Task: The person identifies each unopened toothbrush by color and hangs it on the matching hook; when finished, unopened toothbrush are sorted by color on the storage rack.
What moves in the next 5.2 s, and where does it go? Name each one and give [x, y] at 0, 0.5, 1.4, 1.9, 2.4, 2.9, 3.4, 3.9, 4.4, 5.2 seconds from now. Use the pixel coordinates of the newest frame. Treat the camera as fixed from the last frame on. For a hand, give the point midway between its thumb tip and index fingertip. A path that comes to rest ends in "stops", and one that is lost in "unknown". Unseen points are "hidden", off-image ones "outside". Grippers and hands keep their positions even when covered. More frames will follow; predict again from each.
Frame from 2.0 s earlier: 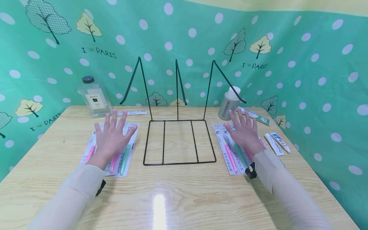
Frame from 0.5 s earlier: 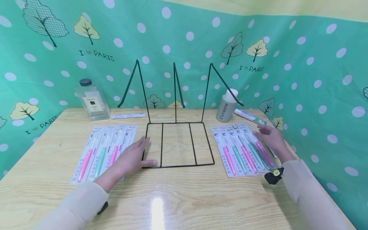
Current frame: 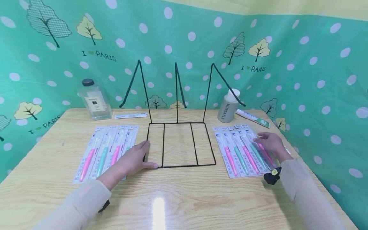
packaged pink toothbrush: [260, 148] [260, 148] [260, 144] [263, 137] [258, 127] [253, 121] [251, 128] [240, 130] [230, 125] [216, 101]
right hand: [256, 137] [256, 141] [258, 139] [260, 132] [257, 124] [253, 122] [252, 133] [243, 135] [233, 124] [218, 98]

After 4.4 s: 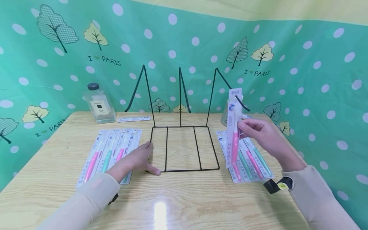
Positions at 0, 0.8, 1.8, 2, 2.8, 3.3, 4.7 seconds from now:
packaged pink toothbrush: [234, 128] [220, 106] [213, 94] stops
packaged green toothbrush: [257, 153] [257, 153] [257, 153] [257, 153] [257, 153] [257, 155] [237, 138]
right hand: [236, 127] [221, 102] [228, 98] [239, 108] [254, 148] [253, 150] [236, 138]

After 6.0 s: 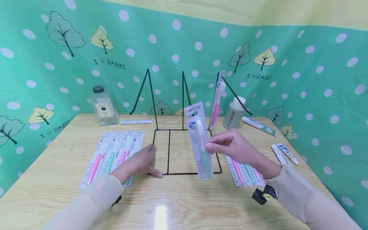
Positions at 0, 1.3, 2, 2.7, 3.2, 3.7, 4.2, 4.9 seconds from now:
packaged green toothbrush: [200, 141] [184, 105] [182, 99] stops
packaged pink toothbrush: [257, 172] [257, 172] [257, 172] [257, 172] [257, 172] [257, 172] [253, 158] [255, 158]
right hand: [204, 147] [185, 105] [182, 99] [190, 104] [230, 121] [251, 144] [246, 152] [248, 153]

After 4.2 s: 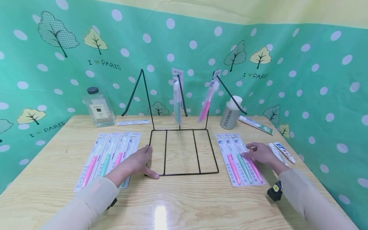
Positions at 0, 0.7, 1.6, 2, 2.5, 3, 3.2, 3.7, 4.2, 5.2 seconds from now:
packaged pink toothbrush: [248, 158] [250, 157] [257, 148] [261, 138] [254, 136] [237, 133] [229, 126] [217, 109] [213, 102] [213, 99]
right hand: [244, 151] [246, 152] [255, 142] [261, 138] [256, 141] [239, 135] [231, 126] [220, 108] [215, 101] [241, 130]

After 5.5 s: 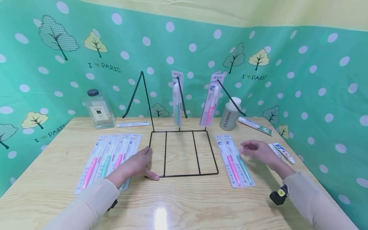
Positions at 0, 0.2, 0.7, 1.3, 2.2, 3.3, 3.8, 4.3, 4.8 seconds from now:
packaged green toothbrush: [239, 160] [239, 160] [241, 160] [245, 155] [216, 138] [188, 134] [181, 113] [179, 106] [177, 103]
right hand: [240, 148] [238, 155] [240, 157] [243, 154] [217, 146] [188, 142] [180, 119] [176, 110] [175, 109]

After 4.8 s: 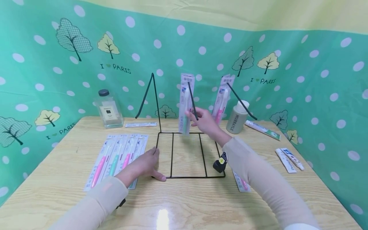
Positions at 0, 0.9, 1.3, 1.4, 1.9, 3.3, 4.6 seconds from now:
packaged pink toothbrush: [243, 181] [243, 181] [243, 181] [243, 181] [240, 160] [261, 147] hidden
right hand: [184, 111] [232, 135] [238, 150] [237, 152] [232, 156] [252, 147] [244, 140]

